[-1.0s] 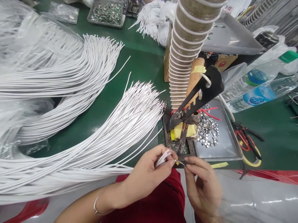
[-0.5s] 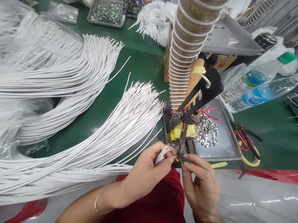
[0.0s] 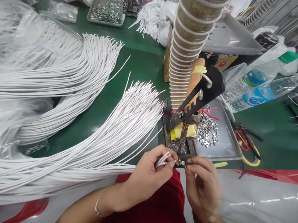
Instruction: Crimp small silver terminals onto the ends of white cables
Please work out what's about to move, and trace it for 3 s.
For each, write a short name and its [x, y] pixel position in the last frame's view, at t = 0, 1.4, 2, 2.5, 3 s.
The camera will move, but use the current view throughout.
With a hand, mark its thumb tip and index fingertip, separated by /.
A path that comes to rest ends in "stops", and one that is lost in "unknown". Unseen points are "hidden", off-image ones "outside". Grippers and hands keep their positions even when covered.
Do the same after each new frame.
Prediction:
bunch of white cables: [162, 160] [168, 178] [162, 171] [163, 166] [161, 164]
small silver terminal: hidden hidden [201, 141] [182, 164] [181, 164]
left hand: [175, 162]/[172, 166] [175, 176]/[178, 180] [175, 169]/[172, 174] [175, 165]/[173, 170] [176, 165]/[173, 170]
right hand: [189, 167]/[187, 169] [203, 142]/[201, 139] [204, 143]/[203, 141] [187, 170]/[185, 168] [187, 169]/[183, 167]

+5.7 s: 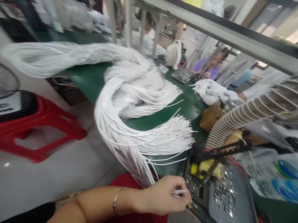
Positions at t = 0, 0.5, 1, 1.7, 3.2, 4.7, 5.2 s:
bunch of white cables: [178, 193] [180, 183] [183, 178] [185, 170] [185, 198] hidden hidden
small silver terminal: hidden [213, 220] [197, 193] [200, 185] hidden hidden hidden
thin solder wire: hidden hidden [197, 197] [200, 188] [194, 211] hidden hidden
left hand: [185, 207]/[185, 202] [192, 191]/[186, 194] [194, 185]/[191, 189] [197, 177]/[194, 181] [187, 198]/[191, 212] unknown

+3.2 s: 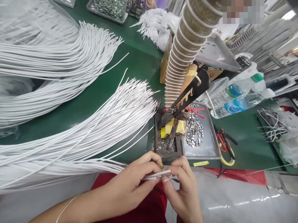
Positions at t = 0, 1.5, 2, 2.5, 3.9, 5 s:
bunch of white cables: [156, 175] hidden hidden [158, 172] [156, 150] [155, 144]
thin solder wire: [167, 180] hidden hidden hidden [177, 156] [174, 152]

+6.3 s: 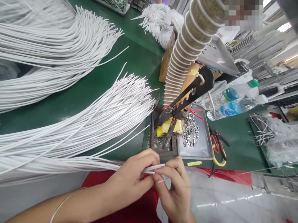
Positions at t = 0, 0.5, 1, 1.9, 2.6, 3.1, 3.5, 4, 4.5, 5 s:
bunch of white cables: [153, 168] [154, 177] [150, 168] [147, 157] [147, 147] [147, 151] [150, 163] [155, 170] [151, 164] [145, 159]
small silver terminal: hidden hidden hidden [162, 158] [165, 152] [163, 154] hidden hidden hidden hidden
thin solder wire: [162, 181] [166, 180] hidden hidden [166, 155] [168, 164] [169, 172] [168, 175] [167, 170] [167, 166]
left hand: [153, 173]/[155, 178] [155, 174]/[159, 186] [160, 166]/[158, 181] [158, 157]/[156, 162] [159, 149]/[157, 154] [158, 153]/[157, 158] [158, 166]/[160, 169] [156, 169]/[160, 181] [157, 163]/[160, 171] [157, 158]/[156, 165]
right hand: [159, 175]/[156, 173] [161, 177]/[159, 179] [185, 144]/[186, 143] [166, 164]/[163, 160] [169, 158]/[168, 157] [166, 160]/[165, 159] [165, 168]/[165, 162] [161, 172]/[160, 172] [189, 137]/[187, 136] [184, 149]/[184, 148]

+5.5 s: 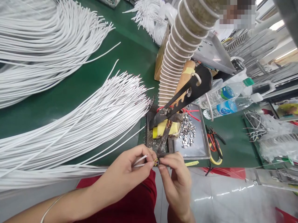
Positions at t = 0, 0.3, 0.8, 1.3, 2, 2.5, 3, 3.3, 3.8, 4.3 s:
bunch of white cables: [140, 161] [139, 156] [140, 152] [138, 158] [152, 177] [150, 170] [149, 166] [141, 167] [138, 163] [138, 158]
small silver terminal: hidden hidden hidden hidden hidden hidden [184, 138] [162, 162] [160, 159] [161, 155]
thin solder wire: [162, 167] [162, 163] [162, 159] [163, 166] [167, 180] [166, 174] [166, 169] [166, 166] [162, 163] [160, 159]
left hand: [154, 163]/[152, 167] [154, 157]/[152, 162] [154, 155]/[153, 159] [152, 161]/[149, 166] [151, 175]/[155, 189] [152, 171]/[159, 176] [153, 163]/[149, 172] [153, 162]/[150, 169] [156, 158]/[152, 163] [155, 154]/[149, 159]
right hand: [162, 166]/[159, 163] [166, 167]/[164, 164] [163, 164]/[163, 162] [167, 167]/[166, 168] [159, 177]/[159, 177] [181, 157]/[178, 153] [187, 141]/[183, 139] [165, 165]/[163, 161] [167, 167]/[164, 165] [164, 164]/[162, 163]

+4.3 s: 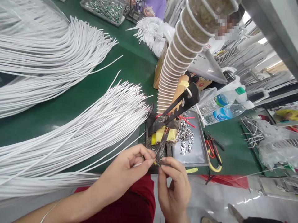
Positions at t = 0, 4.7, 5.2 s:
bunch of white cables: [137, 164] [123, 195] [124, 194]
left hand: [154, 160]/[148, 166] [139, 193]/[136, 200] [136, 190]/[134, 194]

